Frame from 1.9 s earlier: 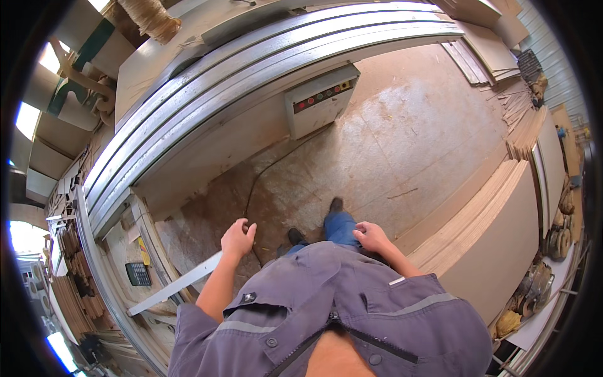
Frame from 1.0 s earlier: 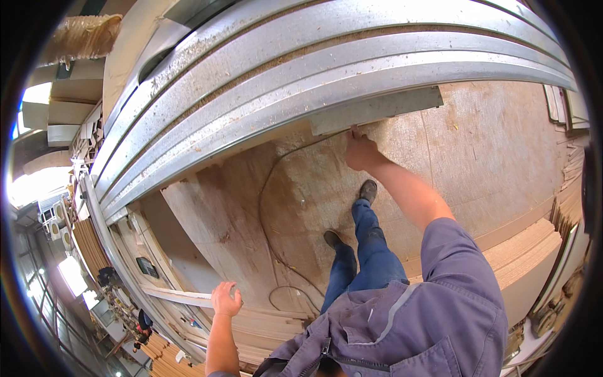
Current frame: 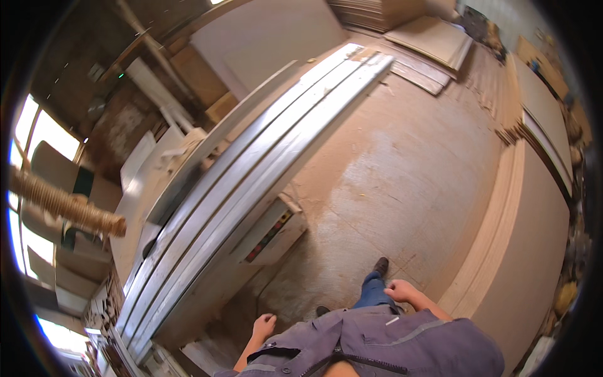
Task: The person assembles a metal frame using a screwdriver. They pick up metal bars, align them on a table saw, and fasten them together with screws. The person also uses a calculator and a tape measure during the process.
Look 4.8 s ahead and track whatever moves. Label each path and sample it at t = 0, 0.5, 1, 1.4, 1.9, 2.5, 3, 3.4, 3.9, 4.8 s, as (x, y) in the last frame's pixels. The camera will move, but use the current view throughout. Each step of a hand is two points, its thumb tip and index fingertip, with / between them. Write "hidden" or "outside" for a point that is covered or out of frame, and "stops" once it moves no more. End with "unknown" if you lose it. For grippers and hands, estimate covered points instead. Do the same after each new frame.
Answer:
left hand: (274, 317)/(272, 318) (332, 245)/(328, 246) (384, 152)/(376, 154) (408, 76)/(404, 73) (351, 55)/(341, 54) (348, 62)/(345, 67) (345, 67)/(344, 73) (300, 63)/(298, 69) (301, 96)/(306, 98) (229, 107)/(233, 110)
right hand: (385, 293)/(389, 293) (460, 200)/(462, 201) (490, 201)/(491, 208) (479, 169)/(480, 174) (437, 47)/(437, 49) (397, 44)/(397, 46) (330, 33)/(329, 35) (317, 39)/(318, 41) (258, 52)/(259, 55) (202, 39)/(204, 41)

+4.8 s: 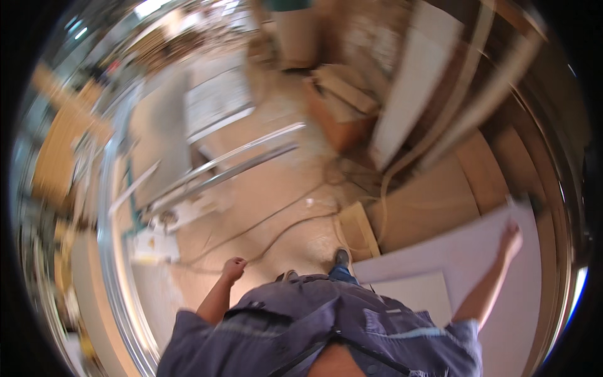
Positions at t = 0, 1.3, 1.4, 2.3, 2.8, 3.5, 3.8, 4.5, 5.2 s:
green air blow gun: (521, 202) (532, 195) (530, 196) (337, 133) (381, 65) (374, 52) (380, 49) (375, 46) (351, 61)
yellowish air hose: (424, 143) (424, 143) (425, 140) (436, 137) (372, 127) (450, 90) (462, 96) (387, 108) (353, 120)
left hand: (244, 261)/(244, 263) (285, 251)/(279, 249) (289, 247)/(282, 245) (333, 191)/(332, 188) (306, 144)/(300, 140) (295, 149)/(297, 160) (306, 113)/(301, 118) outside outside
right hand: (511, 222)/(508, 224) (541, 195)/(534, 190) (539, 198)/(531, 192) (355, 151)/(350, 135) (376, 84)/(381, 80) (366, 71)/(369, 65) (380, 67)/(384, 61) (385, 63)/(391, 63) (360, 75)/(363, 77)

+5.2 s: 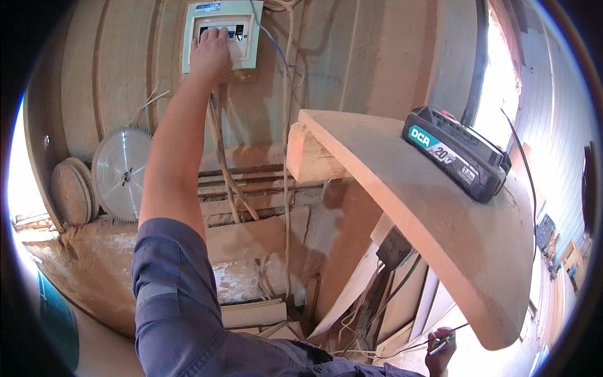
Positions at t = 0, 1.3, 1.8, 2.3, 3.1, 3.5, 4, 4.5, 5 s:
green air blow gun: (441, 343) hidden hidden hidden (448, 332) (459, 346) (491, 342) (513, 351) (521, 352)
yellowish air hose: (377, 354) hidden hidden hidden (389, 319) (393, 289) (407, 357) (444, 333) (440, 341)
left hand: (222, 51)/(223, 32) (209, 295)/(191, 279) (271, 356)/(255, 352) outside (384, 376)/outside outside (487, 337)/(481, 345) (514, 355)/(517, 359) (524, 353)/(526, 357)

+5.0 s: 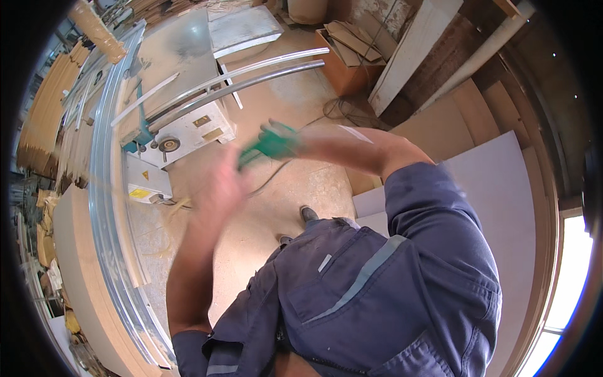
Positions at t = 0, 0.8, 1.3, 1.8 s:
green air blow gun: (269, 146) (299, 136) (212, 100) (47, 251)
yellowish air hose: (363, 127) (348, 61) (287, 77) (262, 163)
left hand: (245, 176)/(235, 160) (286, 167)/(289, 149) (190, 93)/(215, 71) (47, 244)/(45, 231)
right hand: (274, 145)/(269, 138) (333, 49)/(334, 59) (253, 96)/(242, 80) (302, 172)/(291, 157)

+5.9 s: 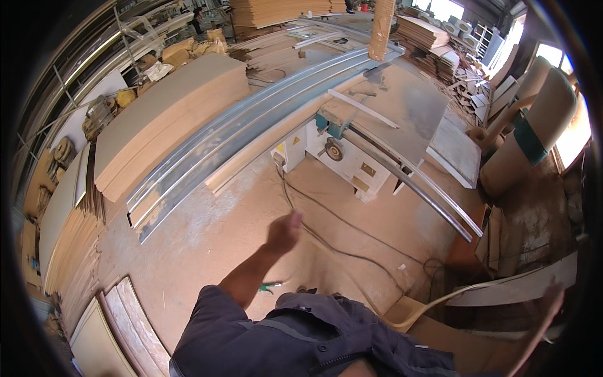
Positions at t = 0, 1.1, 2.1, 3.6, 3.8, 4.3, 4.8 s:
green air blow gun: (269, 287) (253, 257) (358, 235) (339, 178) (339, 154) (349, 138) (332, 130)
thin white wooden strip: (363, 108) (363, 108) (363, 108) (363, 108) (355, 111) (343, 101) (241, 97)
yellowish air hose: (424, 309) (458, 231) (482, 331) (399, 208) (403, 179) (436, 188) (378, 170)
left hand: (298, 218)/(297, 219) (314, 259)/(312, 258) (377, 287)/(381, 284) (319, 109)/(324, 103) (320, 108)/(326, 101) (312, 110)/(310, 105) (235, 132)/(234, 140)
right hand: (566, 245)/(574, 235) (505, 251)/(518, 238) (380, 261)/(355, 273) (340, 182)/(349, 184) (340, 158)/(353, 162) (351, 139)/(361, 147) (327, 129)/(336, 140)

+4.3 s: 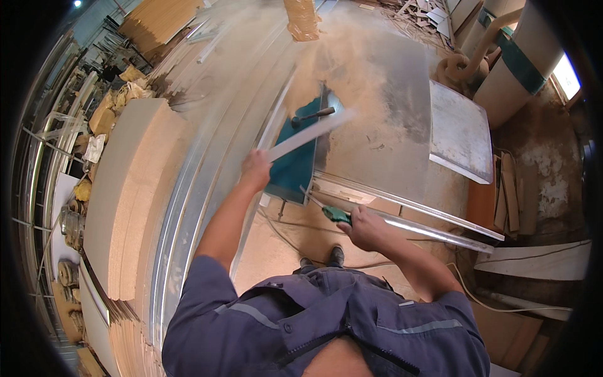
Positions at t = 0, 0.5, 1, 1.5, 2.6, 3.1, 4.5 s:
green air blow gun: (336, 215) (309, 207) (312, 161) (325, 138) (385, 125) (343, 73) (434, 76)
thin white wooden strip: (306, 135) (174, 211) (165, 204) (198, 199) (216, 159) (210, 167) (211, 169)
yellowish air hose: (462, 281) (386, 265) (365, 244) (364, 243) (404, 239) (549, 221) (543, 237)
left hand: (269, 164)/(264, 155) (196, 245)/(201, 250) (195, 248)/(192, 250) (220, 252)/(215, 253) (235, 212)/(231, 212) (235, 218)/(229, 220) (230, 224)/(223, 223)
right hand: (340, 223)/(356, 217) (301, 213)/(319, 216) (308, 166)/(327, 175) (318, 147)/(336, 159) (380, 135)/(393, 146) (343, 74)/(357, 88) (431, 73)/(437, 89)

